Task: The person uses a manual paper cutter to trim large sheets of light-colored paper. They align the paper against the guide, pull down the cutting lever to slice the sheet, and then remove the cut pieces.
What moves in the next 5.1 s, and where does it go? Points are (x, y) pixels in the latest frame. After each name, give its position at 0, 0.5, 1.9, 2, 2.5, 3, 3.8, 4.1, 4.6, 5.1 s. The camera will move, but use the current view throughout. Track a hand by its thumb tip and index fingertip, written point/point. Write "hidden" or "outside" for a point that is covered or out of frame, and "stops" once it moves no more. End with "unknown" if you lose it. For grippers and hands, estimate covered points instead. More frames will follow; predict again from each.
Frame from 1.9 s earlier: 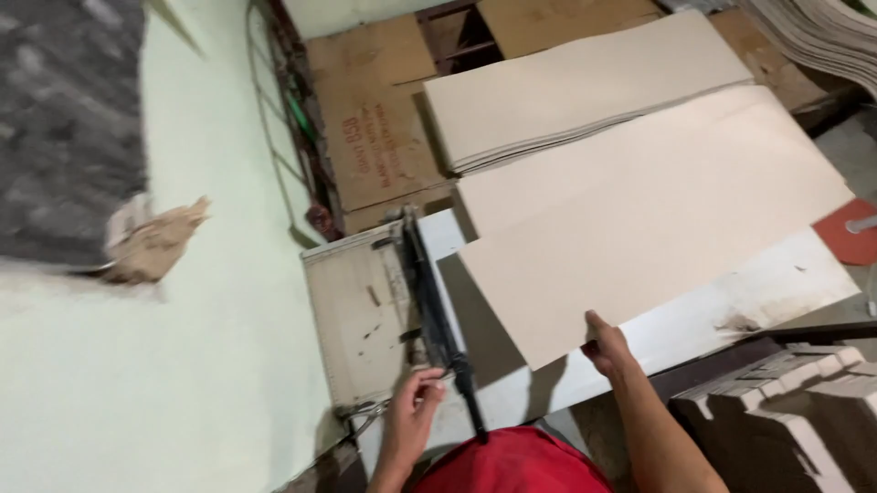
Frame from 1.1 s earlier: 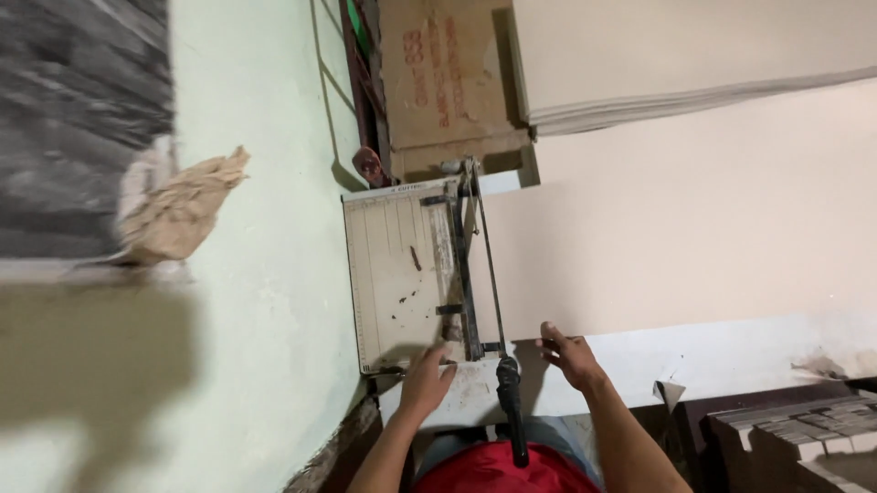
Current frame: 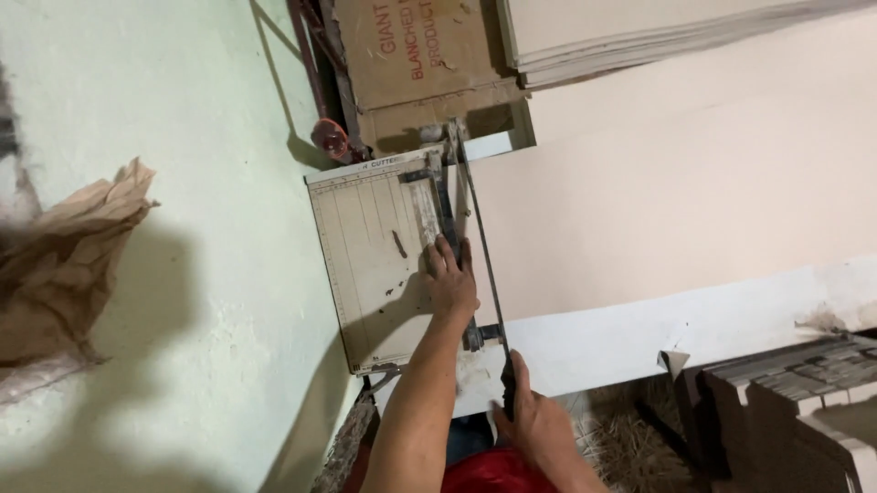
large beige paper sheet: (682, 212) (682, 212) (707, 251) (707, 249) (698, 243) (684, 250) (688, 205) stops
black-handled cutter lever: (495, 299) (498, 310) (506, 319) (506, 319) (506, 319) (506, 319) (506, 319) (498, 297) (489, 267) (501, 315)
narrow beige paper strip: hidden (467, 235) (371, 261) stops
narrow beige paper strip: hidden hidden hidden hidden hidden hidden hidden hidden (469, 233) (463, 261)
left hand: (475, 306)/(458, 240) (448, 249)/(458, 253) (443, 314)/(446, 290) (449, 312)/(451, 288) (448, 303)/(448, 276) (455, 302)/(453, 272) (471, 301)/(461, 246) (473, 309)/(463, 244) (469, 304)/(463, 246) (481, 327)/(478, 335)
right hand: (493, 407)/(517, 350) (513, 396)/(527, 347) (619, 325)/(621, 347) (617, 329)/(621, 350) (604, 334)/(597, 346) (581, 344)/(567, 354) (546, 321)/(551, 325) (492, 401)/(516, 346) (500, 382)/(511, 343) (570, 321)/(578, 327)

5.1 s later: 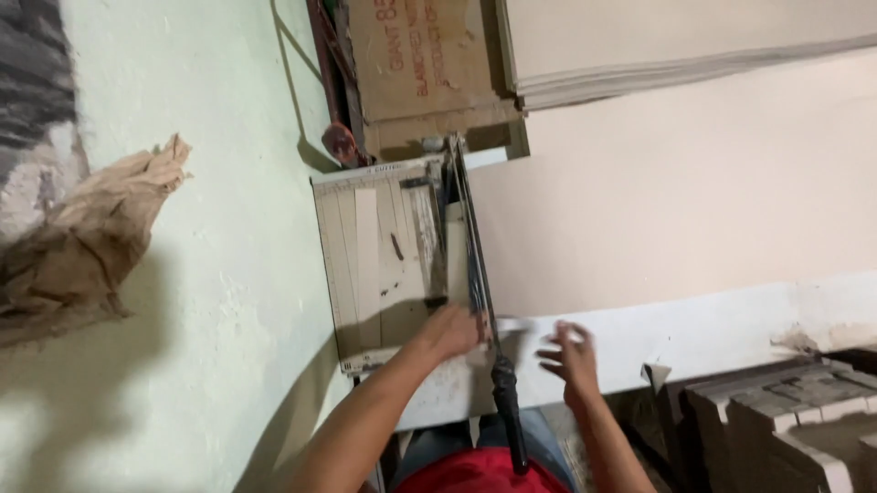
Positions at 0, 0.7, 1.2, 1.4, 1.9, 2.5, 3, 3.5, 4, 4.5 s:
large beige paper sheet: (678, 219) (669, 229) (683, 231) (683, 231) (683, 231) (683, 231) (691, 245) (666, 226) (656, 225) (656, 225)
black-handled cutter lever: (492, 318) (492, 318) (488, 299) (485, 282) (485, 293) (492, 321) (494, 320) (494, 320) (489, 298) (495, 316)
narrow beige paper strip: (458, 267) (372, 262) (372, 262) (372, 262) (372, 262) (372, 262) hidden hidden hidden hidden
narrow beige paper strip: hidden hidden hidden (466, 245) (466, 245) (464, 256) (372, 258) stops
left hand: (473, 332)/(469, 340) (474, 304)/(464, 253) (465, 310)/(460, 250) (467, 313)/(460, 250) (474, 314)/(461, 252) (483, 311)/(478, 311) (405, 317)/(414, 302) (479, 307)/(465, 256) (459, 309)/(461, 252) (483, 295)/(476, 277)
right hand: (558, 324)/(566, 332) (554, 308)/(548, 322) (481, 405)/(508, 352) (491, 391)/(502, 351) (490, 397)/(503, 355) (524, 364)/(520, 348) (596, 325)/(598, 339) (557, 313)/(554, 321) (484, 395)/(506, 353) (519, 367)/(516, 357)

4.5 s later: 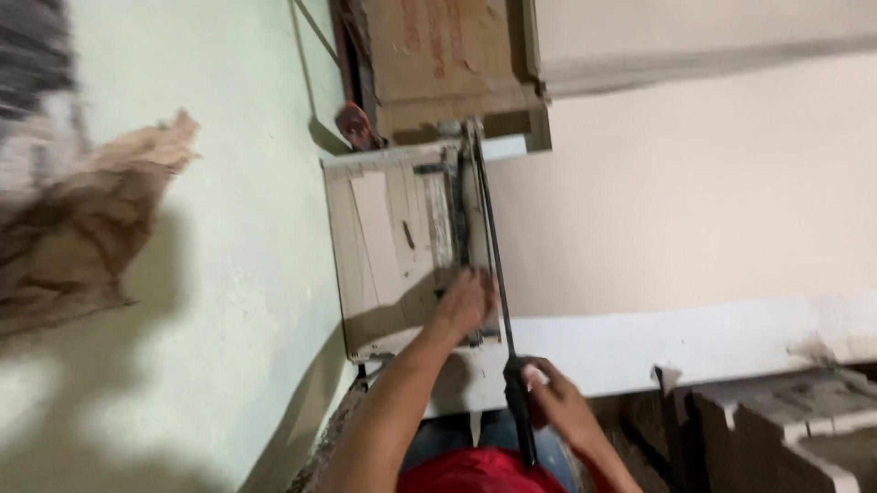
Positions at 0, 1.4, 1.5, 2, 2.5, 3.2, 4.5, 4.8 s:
large beige paper sheet: (685, 229) (685, 229) (685, 229) (685, 229) (686, 238) (659, 222) (674, 248) (651, 230)
black-handled cutter lever: (506, 312) (502, 308) (498, 293) (504, 307) stops
narrow beige paper strip: (477, 244) (380, 245) (380, 245) (380, 245) hidden hidden hidden hidden
narrow beige paper strip: hidden hidden hidden (479, 236) (390, 256) (390, 255) hidden hidden
left hand: (491, 288)/(484, 269) (469, 302)/(470, 242) (469, 303)/(472, 243) (477, 294)/(495, 263) (421, 321)/(422, 313) (472, 305)/(466, 250) (410, 303)/(409, 300) (487, 310)/(476, 250)
right hand: (530, 367)/(525, 356) (514, 364)/(530, 327) (479, 401)/(517, 346) (511, 386)/(525, 349) (599, 319)/(608, 334) (516, 349)/(528, 326) (597, 330)/(599, 335) (566, 308)/(568, 319)

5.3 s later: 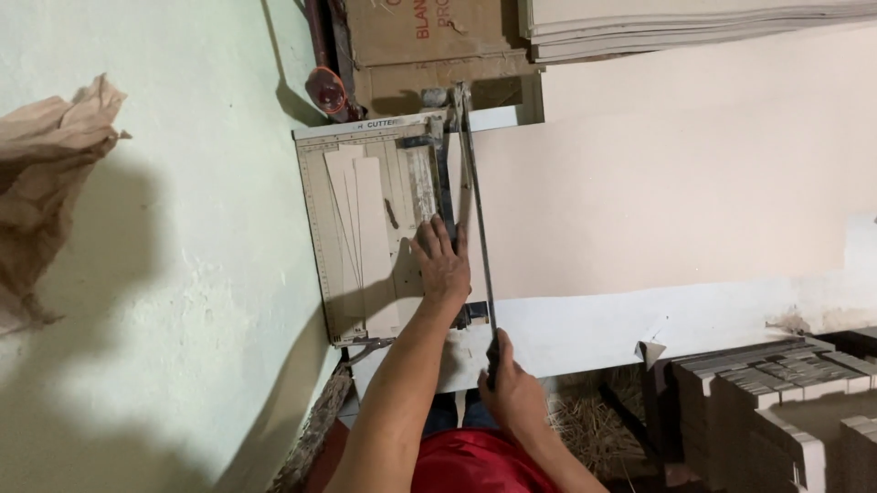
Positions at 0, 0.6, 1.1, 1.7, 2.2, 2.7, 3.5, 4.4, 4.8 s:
large beige paper sheet: (651, 203) (651, 203) (658, 218) (649, 206) (649, 206) (649, 206) (632, 209) (642, 207) (642, 207)
black-handled cutter lever: (486, 263) (493, 290) (493, 290) (494, 290) (482, 253) (498, 294) (495, 289) (487, 272) (492, 291)
narrow beige paper strip: hidden (460, 227) (362, 224) (365, 228) (365, 228) (365, 228) hidden hidden hidden
narrow beige paper strip: hidden hidden hidden hidden (464, 215) (465, 227) (365, 230) (365, 230) hidden
narrow beige paper strip: hidden hidden hidden hidden hidden hidden hidden (465, 215) (412, 228)
left hand: (459, 289)/(459, 223) (463, 294)/(458, 308) (407, 290)/(416, 278) (456, 285)/(459, 221) (456, 279)/(460, 222) (484, 293)/(476, 295) (474, 281)/(463, 231) (469, 290)/(475, 230) (438, 320)/(431, 323)
right hand: (478, 373)/(499, 328) (554, 316)/(550, 322) (579, 301)/(578, 314) (488, 359)/(515, 311) (482, 357)/(497, 327) (527, 346)/(526, 327) (553, 294)/(551, 301) (484, 379)/(515, 329) (598, 290)/(611, 303)

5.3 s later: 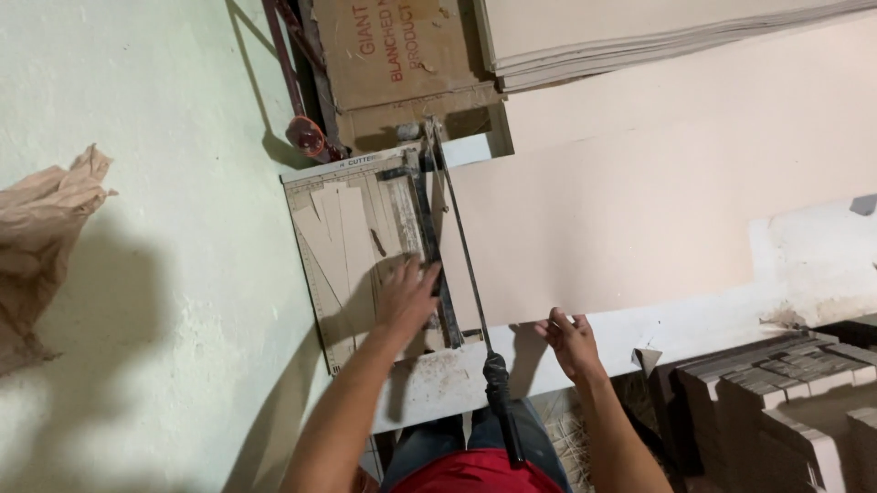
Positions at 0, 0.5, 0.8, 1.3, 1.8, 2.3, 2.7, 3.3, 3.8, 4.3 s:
black-handled cutter lever: (480, 308) (474, 290) (467, 268) (480, 310) (480, 310) (480, 310) (480, 310) (474, 294) (475, 299) (480, 310)
narrow beige paper strip: hidden hidden (448, 238) (438, 254) (358, 253) (357, 257) (357, 257) (357, 257) (357, 257) hidden
narrow beige paper strip: hidden hidden hidden hidden hidden hidden hidden hidden (451, 239) (357, 266)
left hand: (439, 300)/(435, 265) (454, 307)/(443, 244) (451, 305)/(444, 246) (453, 337)/(448, 338) (394, 320)/(405, 309) (464, 298)/(444, 245) (455, 289)/(440, 241) (452, 305)/(444, 242) (448, 288)/(464, 258) (406, 334)/(399, 336)
right hand: (556, 309)/(560, 308) (476, 385)/(503, 333) (492, 382)/(491, 341) (556, 323)/(568, 325) (572, 315)/(581, 321) (557, 309)/(559, 307) (560, 311)/(564, 313) (464, 408)/(496, 346) (474, 401)/(504, 343) (521, 363)/(518, 343)

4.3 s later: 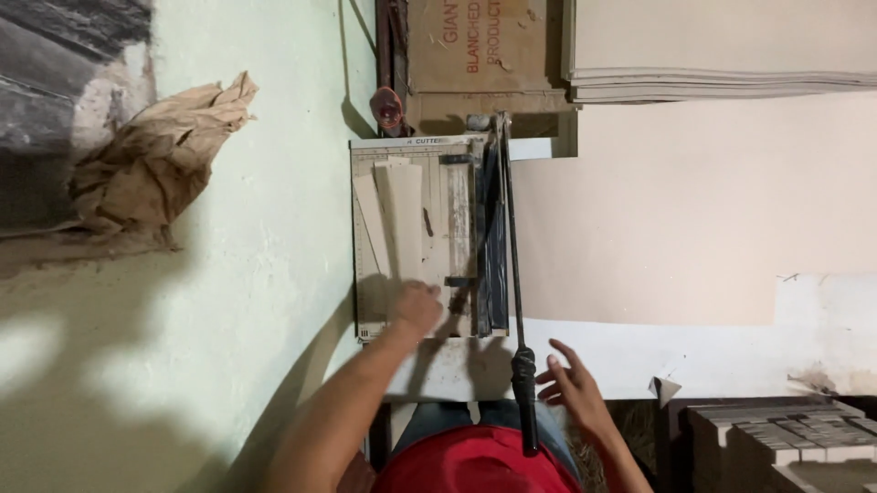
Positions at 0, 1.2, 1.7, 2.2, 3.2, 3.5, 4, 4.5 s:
large beige paper sheet: (644, 240) hidden (699, 257) (649, 280) (633, 231) stops
black-handled cutter lever: (518, 304) (518, 304) (518, 304) (518, 304) (518, 304) (514, 266) (513, 258) (520, 301)
narrow beige paper strip: hidden hidden hidden hidden hidden hidden (501, 228) (466, 244)
left hand: (441, 309)/(434, 310) (418, 249)/(383, 241) (420, 291)/(383, 280) (415, 291)/(382, 270) (490, 289)/(494, 235) (492, 294)/(495, 233) (493, 294)/(494, 233) (475, 313)/(470, 315)

